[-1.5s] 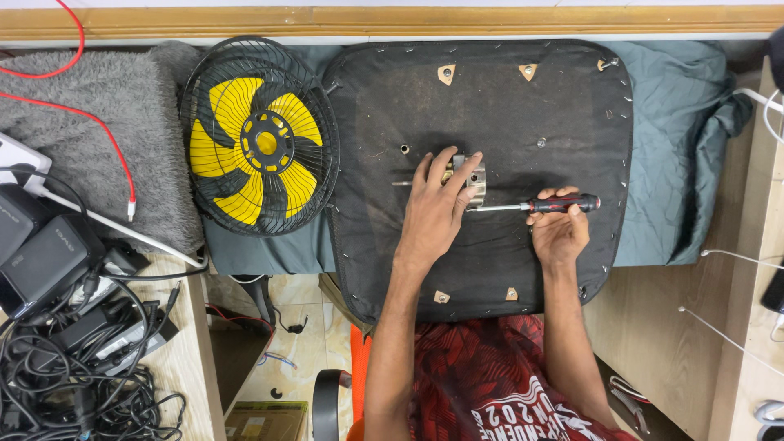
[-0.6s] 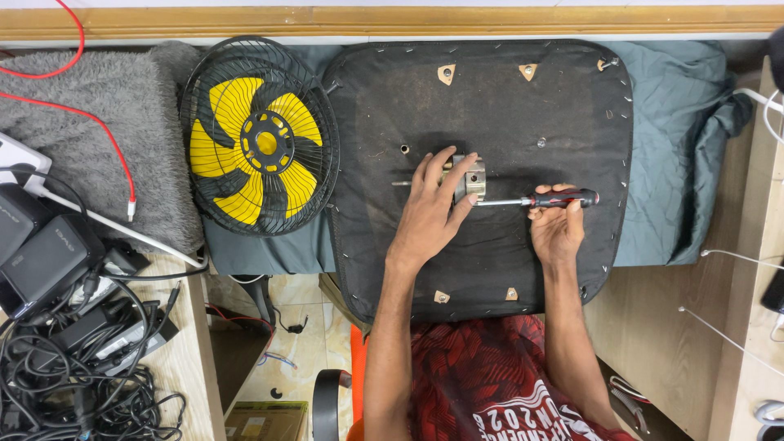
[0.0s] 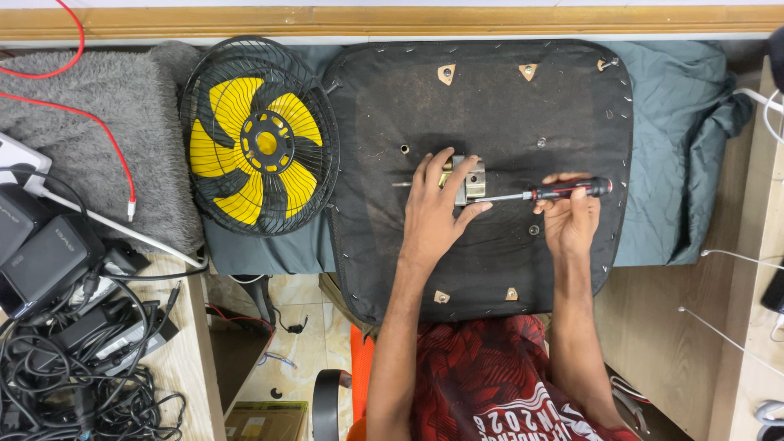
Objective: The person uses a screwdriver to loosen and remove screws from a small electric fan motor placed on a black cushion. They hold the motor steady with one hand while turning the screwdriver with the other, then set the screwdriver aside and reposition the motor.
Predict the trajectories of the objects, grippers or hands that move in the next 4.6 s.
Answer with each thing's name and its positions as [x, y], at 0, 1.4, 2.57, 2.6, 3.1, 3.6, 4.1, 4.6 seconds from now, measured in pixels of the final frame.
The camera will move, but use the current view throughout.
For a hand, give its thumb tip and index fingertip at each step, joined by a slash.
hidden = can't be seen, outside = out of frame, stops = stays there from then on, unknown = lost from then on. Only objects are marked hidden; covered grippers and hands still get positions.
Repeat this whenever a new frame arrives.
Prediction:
right hand: [583, 189]/[567, 174] [577, 204]/[591, 176] [581, 203]/[590, 177] [581, 203]/[590, 175] [582, 195]/[587, 176] [577, 197]/[590, 178] [581, 201]/[593, 173] [583, 194]/[590, 180]

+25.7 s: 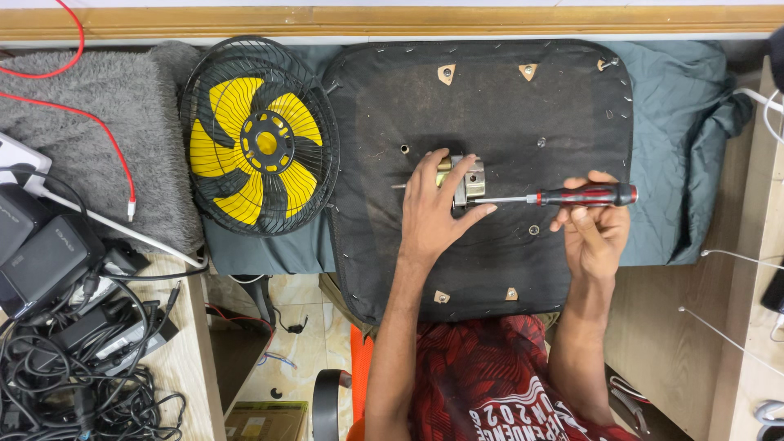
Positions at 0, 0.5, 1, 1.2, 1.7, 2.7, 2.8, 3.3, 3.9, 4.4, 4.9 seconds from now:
red and black screwdriver: [564, 197] [565, 203] [561, 201] [564, 200] [562, 181] [557, 179] [557, 181] [557, 190] stops
left hand: [495, 210]/[470, 159] [494, 208]/[471, 158] [494, 212]/[471, 159] [482, 212]/[472, 158] [477, 190]/[469, 139] [484, 189]/[468, 142] [483, 189]/[468, 142] [482, 190]/[468, 143] stops
right hand: [580, 209]/[592, 184] [580, 203]/[591, 186] [579, 204]/[587, 183] [580, 204]/[588, 185] [578, 177]/[584, 160] [582, 184]/[586, 164] [582, 180]/[584, 164] [576, 192]/[586, 172] [575, 192]/[584, 173] [577, 195]/[585, 179] [577, 199]/[582, 175]

